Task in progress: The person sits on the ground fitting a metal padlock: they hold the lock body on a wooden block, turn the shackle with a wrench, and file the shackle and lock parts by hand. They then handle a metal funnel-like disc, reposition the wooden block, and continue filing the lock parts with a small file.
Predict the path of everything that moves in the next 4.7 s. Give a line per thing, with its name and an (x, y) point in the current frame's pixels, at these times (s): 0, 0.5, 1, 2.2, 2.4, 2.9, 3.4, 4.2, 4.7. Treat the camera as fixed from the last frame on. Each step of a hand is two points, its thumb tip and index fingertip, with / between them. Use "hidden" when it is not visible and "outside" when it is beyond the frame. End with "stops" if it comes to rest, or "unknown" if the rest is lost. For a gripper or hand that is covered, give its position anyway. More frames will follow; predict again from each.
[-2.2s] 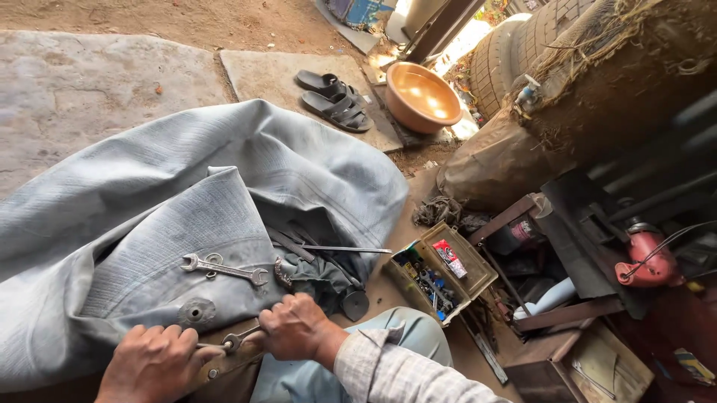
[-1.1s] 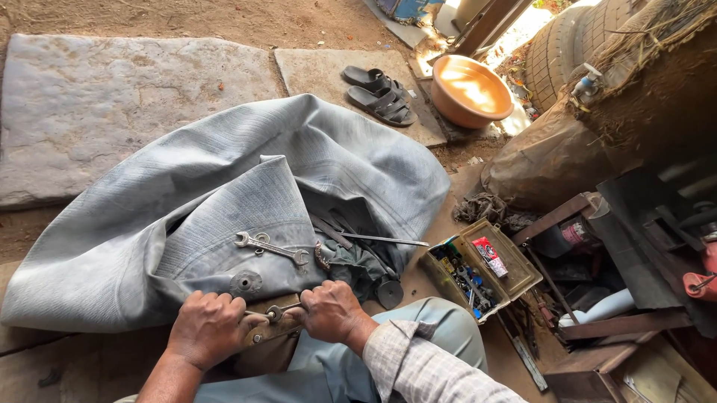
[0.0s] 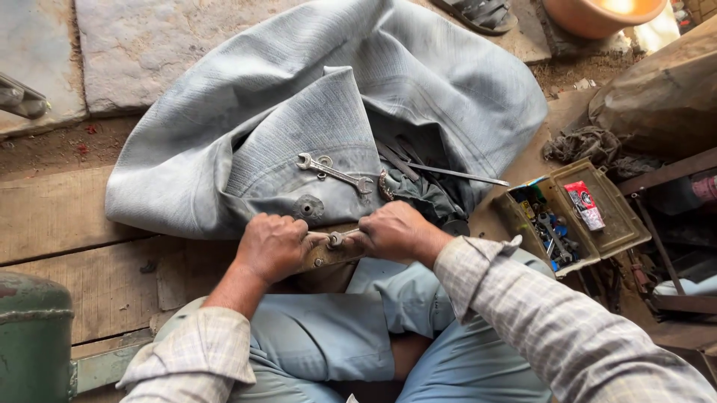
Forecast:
bent metal rod with a round flanged end (shackle): (317, 235) (320, 239) (309, 238) (304, 248) (304, 246) (302, 234) (326, 236) (328, 262) (336, 271)
dark open-ended wrench: (354, 233) (358, 236) (376, 235) (378, 255) (376, 248) (372, 257) (343, 253) (346, 263) (356, 266)
left hand: (317, 238)/(296, 241) (328, 242)/(299, 243) (324, 239)/(283, 249) (320, 253)/(281, 265) (319, 253)/(279, 265) (304, 238)/(280, 270) (320, 245)/(317, 271) (320, 266)/(338, 297) (329, 269)/(348, 301)
right hand: (354, 238)/(376, 237) (351, 244)/(375, 239) (372, 247)/(397, 243) (387, 264)/(385, 269) (385, 259)/(379, 262) (378, 272)/(371, 273) (337, 271)/(337, 268) (352, 265)/(353, 276) (352, 273)/(374, 276)

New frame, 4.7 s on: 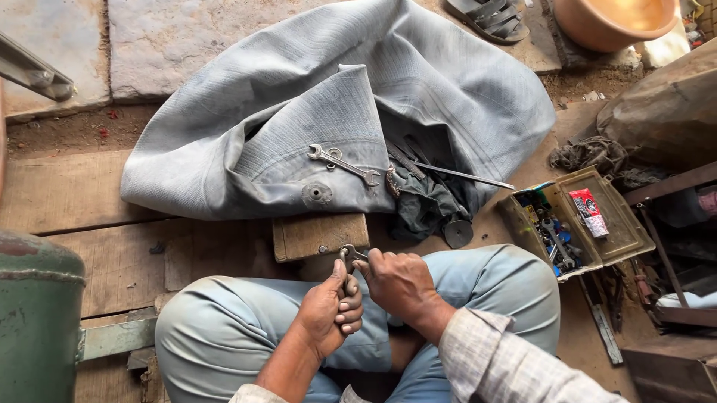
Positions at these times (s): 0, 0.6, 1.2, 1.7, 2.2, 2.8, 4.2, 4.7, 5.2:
bent metal rod with a round flanged end (shackle): (342, 260) (340, 237) (345, 233) (336, 233) (333, 229) (327, 213) (326, 220) (341, 239) (343, 278)
dark open-ended wrench: (362, 256) hidden hidden (356, 231) (364, 231) (364, 212) (354, 221) (360, 235) (365, 263)
left hand: (336, 258)/(352, 289) (341, 252)/(338, 260) (326, 230)/(317, 226) (316, 234)/(311, 238) (335, 228)/(312, 237) (327, 218)/(316, 231) (333, 220)/(336, 234) (331, 244)/(348, 264) (349, 281)/(337, 297)
right hand: (358, 263)/(379, 268) (366, 243)/(375, 245) (374, 234)/(387, 231) (373, 229)/(381, 226) (368, 240)/(390, 231) (364, 228)/(400, 225) (358, 235)/(358, 232) (368, 237)/(366, 243) (374, 262)/(392, 253)

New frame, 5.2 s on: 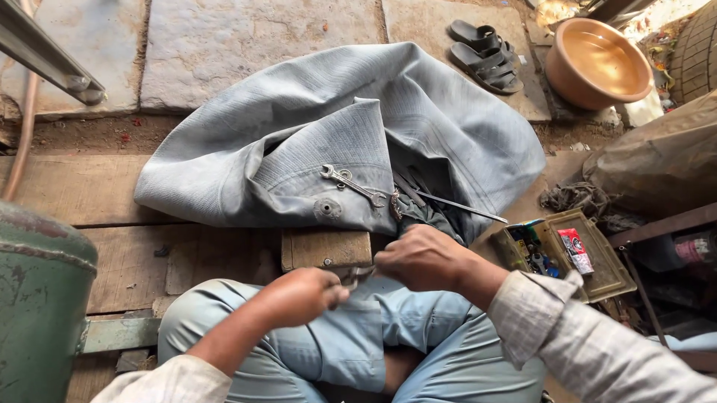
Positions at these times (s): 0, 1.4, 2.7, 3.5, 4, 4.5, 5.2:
bent metal rod with a round flanged end (shackle): (345, 287) (339, 268) (335, 246) (343, 285) (337, 260) (336, 255) (328, 250)
dark open-ended wrench: (369, 272) (365, 263) (345, 267) (363, 267) (383, 216) (345, 271) (354, 268)
left hand: (351, 289)/(337, 304) (335, 269)/(327, 296) (325, 252)/(335, 277) (345, 282)/(333, 294) (334, 275)/(331, 283) (327, 260)/(333, 289) (365, 302)/(366, 299)
right hand: (377, 272)/(395, 265) (372, 267)/(370, 269) (350, 279)/(345, 277) (383, 263)/(379, 263) (383, 230)/(381, 223) (352, 282)/(348, 279) (345, 273)/(348, 254)

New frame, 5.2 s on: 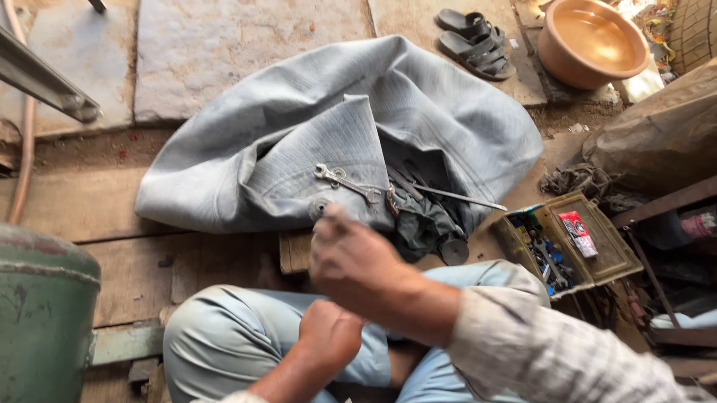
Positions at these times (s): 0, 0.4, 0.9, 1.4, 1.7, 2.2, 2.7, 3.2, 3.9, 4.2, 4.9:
bent metal rod with a round flanged end (shackle): (323, 249) (319, 246) (338, 269) (346, 269) (327, 250) (338, 283) (326, 254) (342, 289) (316, 252) (325, 252) (363, 258)
dark open-ended wrench: (350, 265) (355, 264) (359, 260) (355, 265) (353, 268) (353, 267) (360, 262) (350, 270) (435, 240) (495, 204) hidden
left hand: (363, 299)/(364, 296) (314, 252)/(319, 280) (335, 270)/(327, 298) (344, 281)/(332, 291) (319, 255)/(324, 282) (348, 283)/(335, 296) (322, 259)/(322, 288) (347, 289)/(330, 302) (314, 261)/(317, 285) (324, 265)/(329, 285) (363, 270)/(356, 286)
right hand: (341, 271)/(343, 251) (364, 274)/(362, 268) (371, 261)/(370, 255) (360, 241)/(342, 227) (359, 278)/(357, 274) (369, 261)/(365, 265) (368, 268)/(365, 263) (373, 266)/(360, 263) (434, 239)/(435, 239) (495, 207)/(500, 202) (385, 240)/(364, 254)

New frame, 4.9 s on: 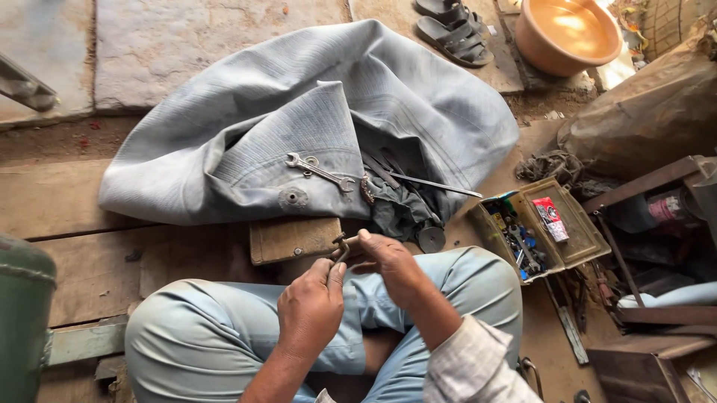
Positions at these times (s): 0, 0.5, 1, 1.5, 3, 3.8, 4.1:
bent metal rod with a round flanged end (shackle): (341, 253) (337, 256) (336, 261) (336, 258) (338, 257) (343, 296) (299, 240)
left hand: (340, 265)/(333, 281) (340, 270)/(331, 282) (339, 272)/(329, 288) (339, 269)/(331, 279) (337, 270)/(331, 281) (316, 260)/(325, 238) (273, 231)/(278, 212)
right hand: (362, 234)/(342, 249) (347, 246)/(342, 247) (341, 254)/(332, 256) (352, 247)/(337, 251) (341, 249)/(344, 242) (349, 264)/(337, 261) (349, 338)/(343, 336)

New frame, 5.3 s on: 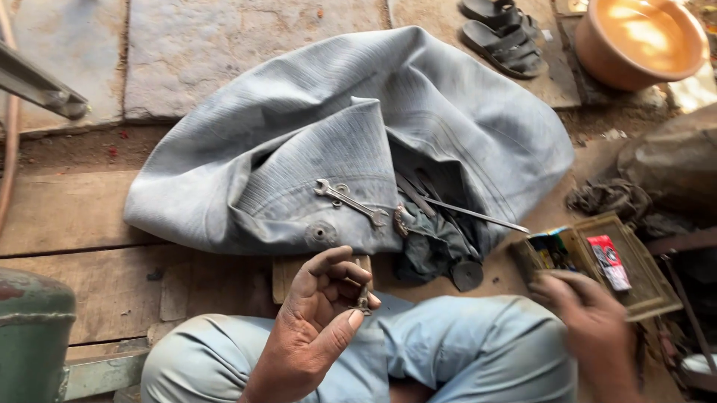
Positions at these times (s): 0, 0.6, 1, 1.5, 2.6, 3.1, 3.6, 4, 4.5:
bent metal rod with a round flanged end (shackle): (362, 291) (361, 320) (362, 321) (364, 324) (373, 309) (373, 312) (381, 295) (333, 246) (291, 230)
left hand: (359, 319)/(354, 253) (365, 347)/(320, 246) (359, 353)/(321, 249) (352, 350)/(327, 252) (342, 300)/(343, 275) (340, 312)/(344, 274) (345, 294)/(350, 278) (288, 241)/(292, 246) (241, 233)/(257, 233)
right hand: (551, 282)/(545, 272) (370, 330)/(364, 306) (372, 335)/(366, 315) (377, 326)/(367, 299) (377, 322)/(371, 306) (374, 326)/(369, 311) (394, 301)/(385, 291) (467, 254)/(469, 245) (490, 265)/(493, 258)

